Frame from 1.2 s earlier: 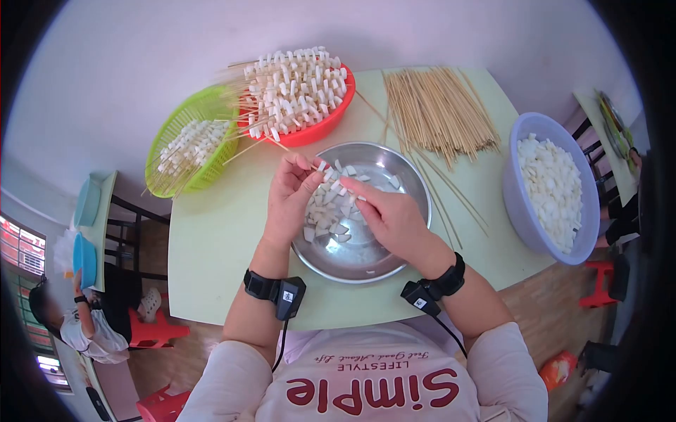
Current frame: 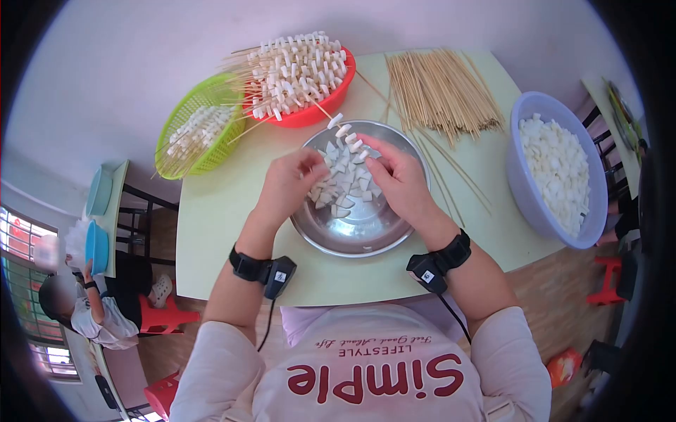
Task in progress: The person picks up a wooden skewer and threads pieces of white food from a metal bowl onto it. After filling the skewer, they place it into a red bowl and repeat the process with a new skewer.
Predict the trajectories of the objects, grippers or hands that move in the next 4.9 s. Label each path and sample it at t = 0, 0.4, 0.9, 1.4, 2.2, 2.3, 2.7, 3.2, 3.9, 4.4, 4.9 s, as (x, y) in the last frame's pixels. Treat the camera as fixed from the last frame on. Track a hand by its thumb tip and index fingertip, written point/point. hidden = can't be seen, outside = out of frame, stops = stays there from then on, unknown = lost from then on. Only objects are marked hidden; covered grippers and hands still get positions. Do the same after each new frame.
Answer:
wooden skewer with white food pieces: (350, 138) (329, 154) (322, 162) (323, 165) (571, 123) (583, 119) (641, 235) (326, 156) (319, 164) stops
small white food piece: hidden (282, 133) (265, 135) stops
left hand: (323, 176)/(322, 166) (283, 138)/(278, 130) (267, 139)/(261, 136) stops
right hand: (368, 163)/(361, 139) (359, 180)/(346, 156) (357, 188)/(341, 165) (359, 184)/(343, 162) (561, 129)/(570, 118) (577, 131)/(584, 122) unknown

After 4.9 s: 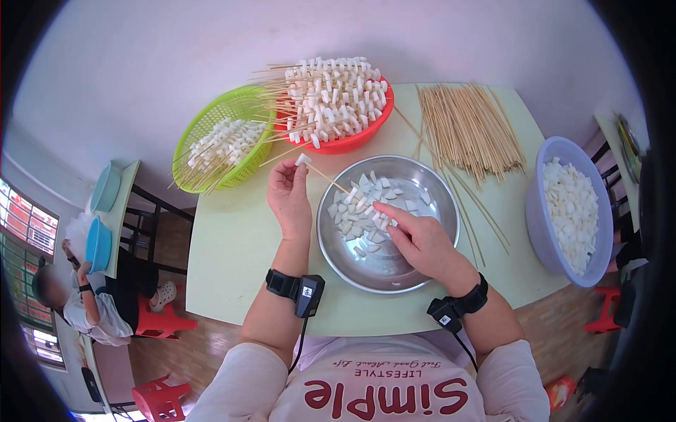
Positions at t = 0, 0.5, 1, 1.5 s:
left hand: (302, 165)/(298, 163) (303, 166)/(299, 164) (310, 168)/(304, 162) (311, 157)/(309, 142)

